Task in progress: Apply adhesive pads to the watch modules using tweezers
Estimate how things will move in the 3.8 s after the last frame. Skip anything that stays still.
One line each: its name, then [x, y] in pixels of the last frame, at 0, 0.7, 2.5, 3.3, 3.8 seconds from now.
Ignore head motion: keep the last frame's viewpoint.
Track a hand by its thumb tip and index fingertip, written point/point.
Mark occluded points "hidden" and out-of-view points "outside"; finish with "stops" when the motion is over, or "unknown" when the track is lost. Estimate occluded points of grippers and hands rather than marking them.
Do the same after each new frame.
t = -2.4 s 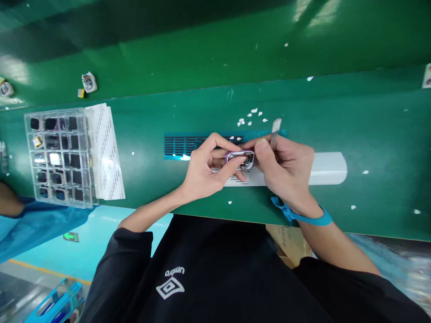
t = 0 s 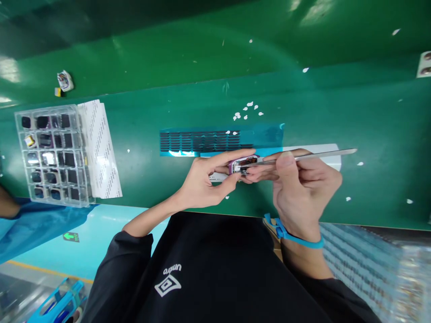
purple watch module with battery: [244, 165] [242, 165] [187, 111] [207, 132] [209, 132]
metal tweezers: [302, 158] [296, 155] [302, 151] [248, 174] [249, 176]
left hand: [240, 175]/[257, 156] [240, 175]/[256, 153] [186, 115]/[193, 112] [215, 128]/[196, 140] [210, 133]/[200, 138]
right hand: [276, 153]/[261, 158] [273, 150]/[261, 162] [260, 140]/[257, 126] [229, 160]/[213, 154] [228, 160]/[216, 153]

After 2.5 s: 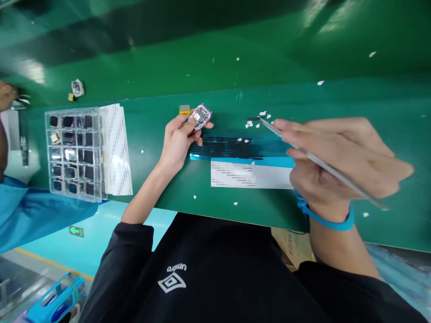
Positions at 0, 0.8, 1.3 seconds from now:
purple watch module with battery: [201, 117] [220, 138] [221, 138]
metal tweezers: [317, 161] [260, 180] [261, 182]
left hand: [199, 120]/[207, 118] [227, 134]/[208, 145] [222, 138]/[212, 143]
right hand: [273, 148]/[272, 135] [240, 165]/[226, 159] [239, 166]/[229, 158]

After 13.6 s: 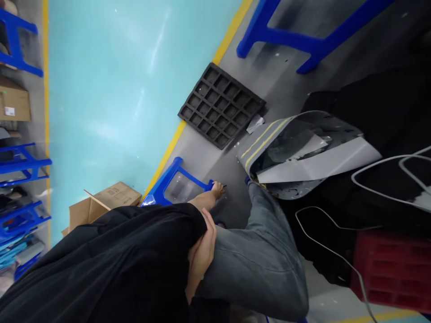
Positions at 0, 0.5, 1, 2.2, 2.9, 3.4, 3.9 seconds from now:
right hand: [201, 231]/[198, 212] [208, 226]/[204, 215] [196, 226]/[191, 222] [192, 223]/[191, 213] stops

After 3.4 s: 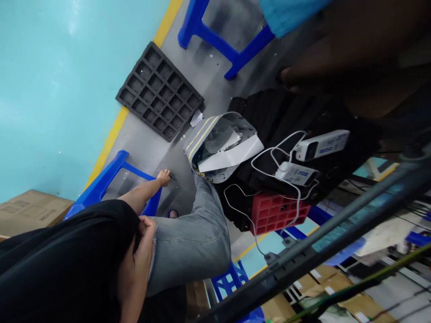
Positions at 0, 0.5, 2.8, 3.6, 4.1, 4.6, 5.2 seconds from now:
metal tweezers: [171, 179] [172, 177] [170, 173] outside hidden hidden hidden
right hand: [134, 225]/[133, 219] [132, 226]/[131, 219] [146, 228]/[154, 208] unknown

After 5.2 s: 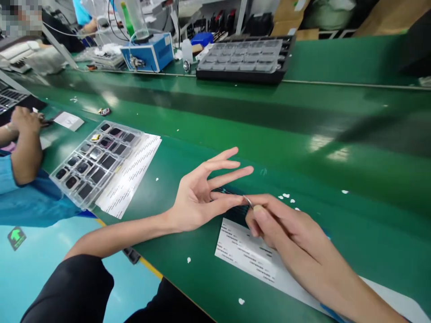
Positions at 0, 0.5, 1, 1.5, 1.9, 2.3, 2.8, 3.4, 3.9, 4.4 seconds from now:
metal tweezers: [251, 205] [255, 204] [267, 214] [264, 213] [264, 213] [264, 214] [265, 214] [257, 214] [265, 212] [275, 210]
left hand: [241, 201]/[243, 167] [240, 201]/[242, 179] [242, 202]/[245, 183] [242, 203]/[245, 187] [243, 204]/[246, 190] [243, 204]/[245, 191] [245, 205]/[245, 190] [246, 209]/[247, 192] [245, 211]/[247, 193] [249, 210]/[250, 195]
right hand: [253, 207]/[231, 207] [247, 206]/[239, 223] [244, 204]/[242, 221] [249, 206]/[234, 208] [250, 208]/[243, 218] [249, 208]/[245, 224] [247, 208]/[233, 211] [257, 213]/[235, 210] [276, 217]/[239, 207] [262, 205]/[257, 192]

